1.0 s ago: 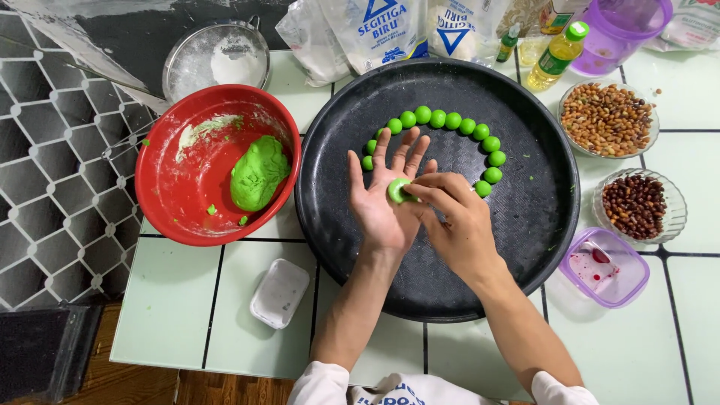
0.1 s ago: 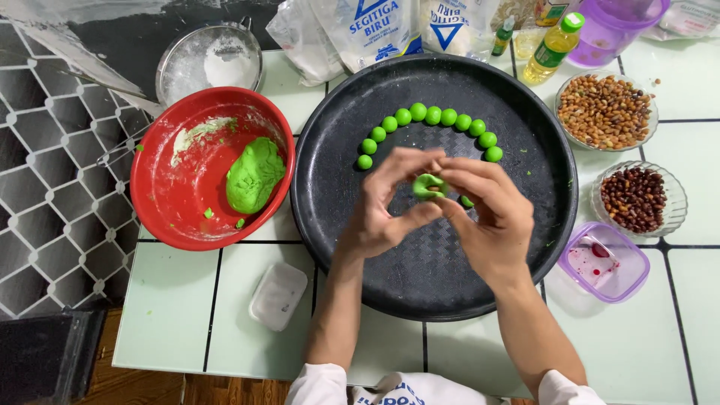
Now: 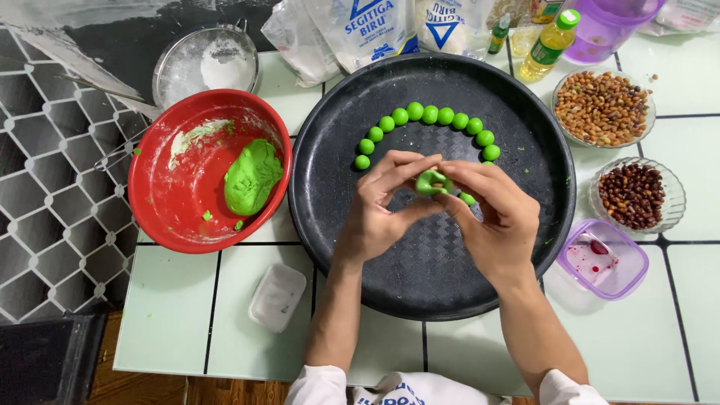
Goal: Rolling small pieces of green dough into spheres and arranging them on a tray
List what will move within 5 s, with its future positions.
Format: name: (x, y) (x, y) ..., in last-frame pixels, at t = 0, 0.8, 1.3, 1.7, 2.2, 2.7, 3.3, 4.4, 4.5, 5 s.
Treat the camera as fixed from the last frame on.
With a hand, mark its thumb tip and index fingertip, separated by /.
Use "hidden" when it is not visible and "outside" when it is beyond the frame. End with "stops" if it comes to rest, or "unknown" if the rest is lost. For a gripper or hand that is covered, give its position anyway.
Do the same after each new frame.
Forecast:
small green dough piece: (432, 183) (441, 177) (442, 175) (439, 178) (441, 178) (448, 181) (441, 184) (434, 177) stops
left hand: (443, 212)/(439, 161) (436, 187)/(432, 161) (434, 184)/(433, 166) (437, 189)/(437, 160) (438, 188)/(436, 169) (440, 188)/(438, 169) (434, 187)/(431, 173) (433, 190)/(420, 170) (426, 181)/(417, 171) (431, 193)/(414, 170)
right hand: (440, 200)/(450, 168) (462, 189)/(459, 169) (459, 187)/(458, 170) (468, 186)/(454, 164) (455, 189)/(448, 171) (451, 194)/(447, 164) (450, 196)/(449, 157) (445, 187)/(441, 159) (441, 187)/(439, 163) (439, 188)/(440, 154)

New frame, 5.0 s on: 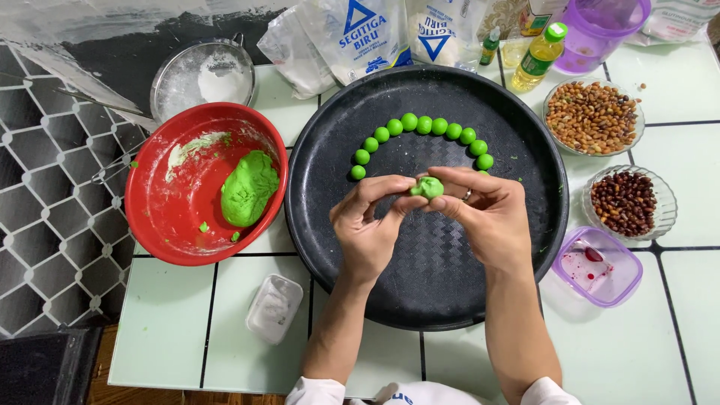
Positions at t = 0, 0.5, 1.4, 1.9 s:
left hand: (425, 205)/(406, 183) (419, 195)/(411, 178) (419, 191)/(414, 180) (422, 198)/(411, 177)

